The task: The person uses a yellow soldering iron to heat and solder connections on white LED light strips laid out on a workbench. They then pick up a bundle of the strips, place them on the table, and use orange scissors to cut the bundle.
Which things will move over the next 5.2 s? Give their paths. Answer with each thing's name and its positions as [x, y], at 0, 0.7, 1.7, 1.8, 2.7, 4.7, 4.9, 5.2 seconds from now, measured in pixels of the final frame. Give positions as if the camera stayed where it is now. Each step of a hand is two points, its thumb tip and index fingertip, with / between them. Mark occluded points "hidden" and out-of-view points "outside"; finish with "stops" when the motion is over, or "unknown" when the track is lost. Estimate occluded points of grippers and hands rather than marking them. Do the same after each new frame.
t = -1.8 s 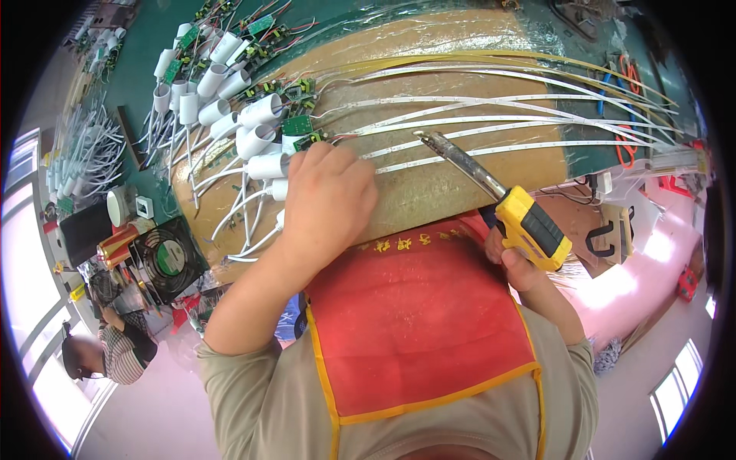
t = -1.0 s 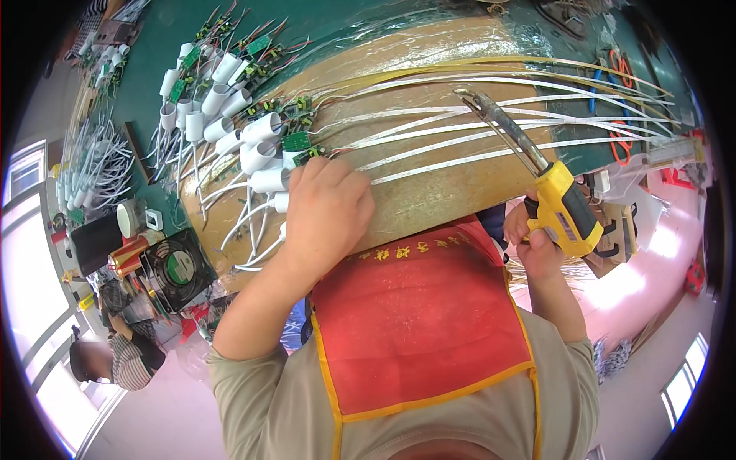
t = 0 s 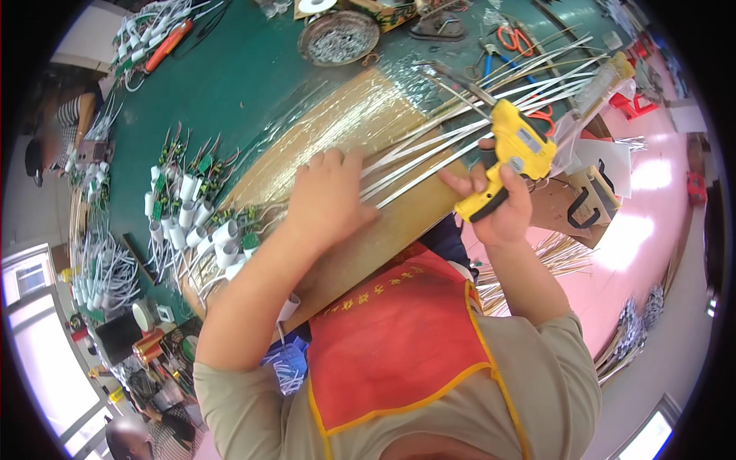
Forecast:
yellow soldering gun: [515, 143] [512, 138] [551, 210] [520, 198] [419, 80] stops
bunch of LED strips wired to drivers and white caps: [403, 155] [397, 156] [386, 115] [379, 108] [392, 104] [607, 40] [688, 173] [667, 288]
left hand: [367, 207]/[357, 153] [359, 184]/[358, 177] [343, 161]/[343, 147] [340, 157]/[339, 140] [350, 154]/[342, 128] unknown
right hand: [506, 165]/[481, 141] [500, 162]/[476, 137] [554, 218]/[523, 208] [521, 209]/[499, 205] [512, 80]/[482, 77] unknown

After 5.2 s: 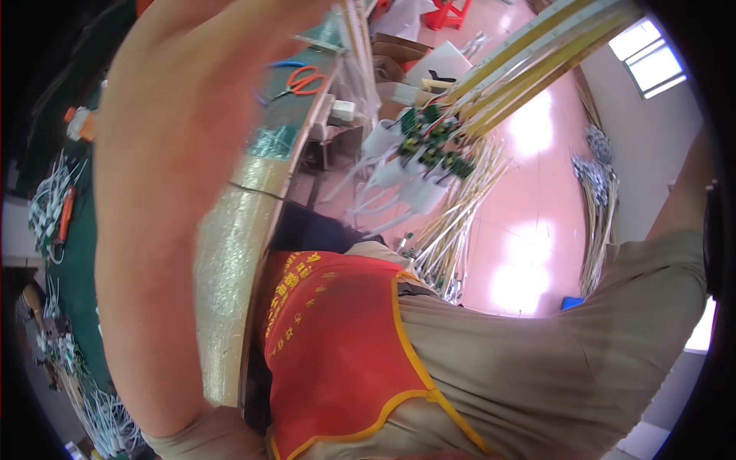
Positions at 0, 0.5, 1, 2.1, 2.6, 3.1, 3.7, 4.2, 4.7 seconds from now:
bunch of LED strips wired to drivers and white caps: [532, 85] [580, 138] [547, 219] [492, 205] hidden hidden hidden hidden hidden
dark flat metal bar: [309, 0] [309, 0] [309, 0] [309, 0] [309, 0] [323, 5] [321, 11] [308, 17] [306, 15]
left hand: outside [148, 196]/[158, 184] [144, 206]/[155, 195] [162, 242]/[161, 238] [211, 302]/[198, 295] [230, 309]/[213, 298] [228, 301]/[213, 290] [223, 298]/[209, 289] [218, 294]/[206, 285]

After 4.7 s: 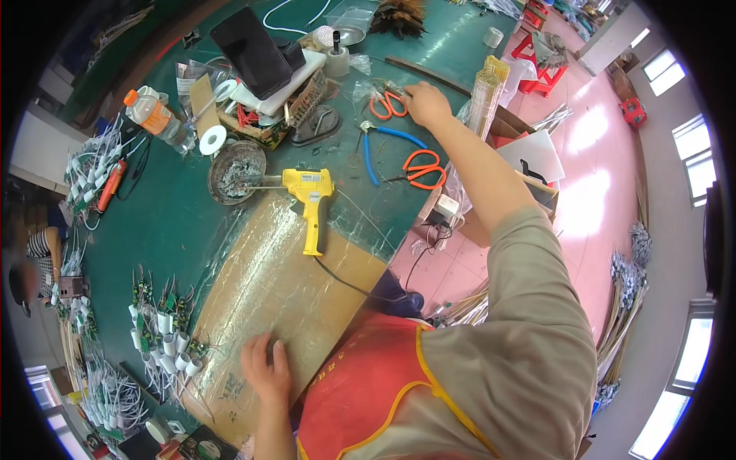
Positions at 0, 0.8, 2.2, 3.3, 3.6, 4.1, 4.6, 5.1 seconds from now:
taped bundle of white LED strips: [483, 115] [479, 142] [514, 196] [637, 68] hidden [376, 158] [398, 165] [399, 165]
left hand: [278, 346]/[268, 336] [274, 347]/[264, 339] [268, 344]/[258, 334] [223, 383]/[215, 372] [234, 384]/[226, 374] [260, 400]/[259, 354] [343, 337]/[328, 292] [327, 244]/[298, 225]
right hand: [402, 99]/[405, 91] [486, 108]/[499, 101] [522, 177]/[542, 171] unknown

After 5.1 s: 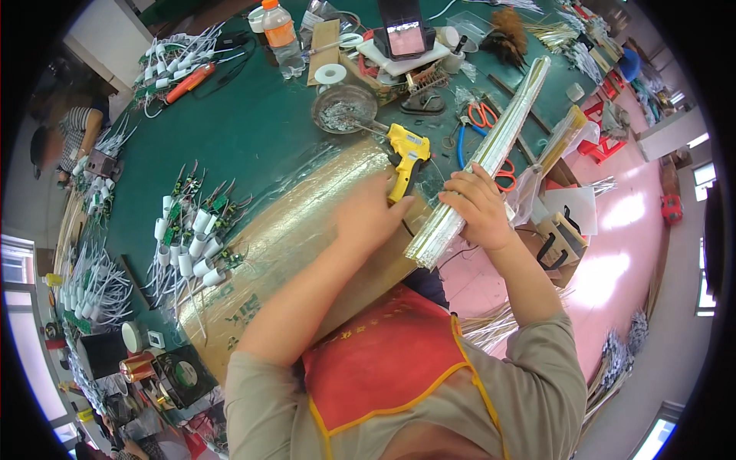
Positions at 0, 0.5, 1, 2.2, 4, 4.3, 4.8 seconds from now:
yellow soldering gun: [408, 148] [391, 152] [308, 252] [392, 133] [398, 141] stops
taped bundle of white LED strips: [488, 159] [503, 163] [452, 158] [449, 149] [476, 143] stops
large orange scissors: [505, 176] [505, 176] [505, 176] [498, 167] [547, 75] [546, 73] hidden
left hand: [405, 202]/[383, 176] [401, 209]/[381, 197] [351, 309]/[321, 311] [386, 175]/[368, 155] [364, 280]/[350, 239] stops
right hand: [456, 209]/[445, 197] [476, 209]/[469, 195] [407, 221]/[392, 201] [480, 182]/[479, 175] [546, 76]/[553, 82] stops

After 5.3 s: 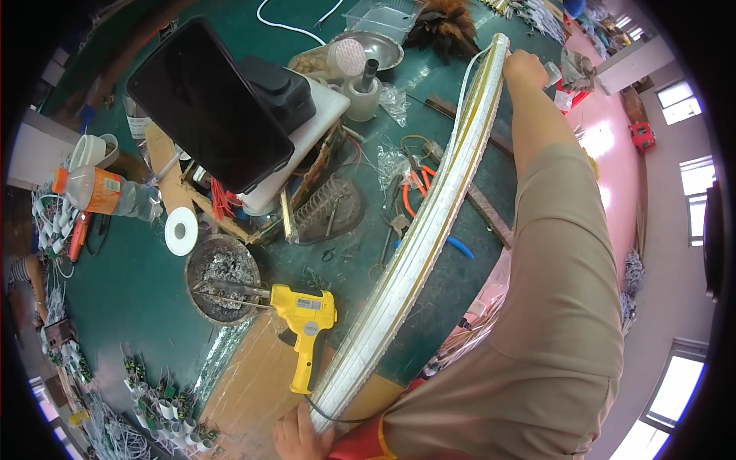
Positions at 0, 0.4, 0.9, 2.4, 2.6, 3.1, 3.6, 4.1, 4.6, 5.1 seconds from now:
taped bundle of white LED strips: [435, 224] [435, 228] [441, 226] [406, 275] stops
large orange scissors: hidden hidden hidden [451, 247] [458, 239] [460, 241] [459, 245] [459, 237] [470, 207] [473, 219]
left hand: [332, 424]/[304, 402] [329, 427]/[305, 403] [332, 429]/[306, 404] [326, 398]/[299, 383] [329, 398]/[302, 386] stops
right hand: [516, 59]/[516, 61] [514, 56]/[514, 58] [526, 60]/[531, 64] [455, 226]/[436, 237] [460, 219]/[450, 233] [463, 219]/[453, 233] [467, 221]/[455, 238] [463, 217]/[450, 231] [474, 183]/[461, 199] [477, 190]/[459, 213]

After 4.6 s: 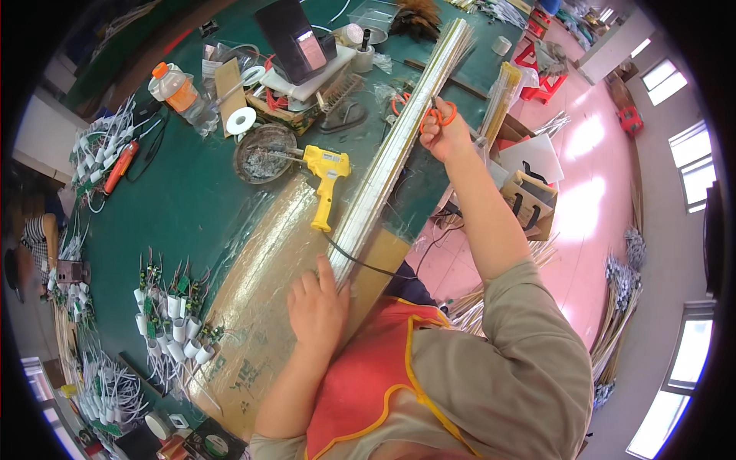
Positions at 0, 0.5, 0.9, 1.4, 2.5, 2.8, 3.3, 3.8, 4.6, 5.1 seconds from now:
taped bundle of white LED strips: [396, 149] [397, 150] [397, 149] [385, 174] [363, 203] [357, 205] [355, 208] [351, 206] stops
large orange scissors: [438, 113] [440, 117] [444, 107] [419, 176] [373, 265] [368, 264] [359, 293] [364, 266] [352, 275] [348, 279]
left hand: [345, 286]/[321, 255] [344, 288]/[321, 259] [345, 287]/[322, 258] [344, 296]/[314, 269] [321, 327]/[294, 305] [312, 332]/[294, 316] stops
right hand: [437, 97]/[430, 106] [438, 97]/[430, 113] [443, 89]/[438, 102] [402, 173]/[398, 158] [375, 263]/[360, 249] [369, 267]/[355, 254] [359, 291]/[346, 279] [366, 266]/[352, 253] [350, 281]/[341, 265] [348, 284]/[337, 269]

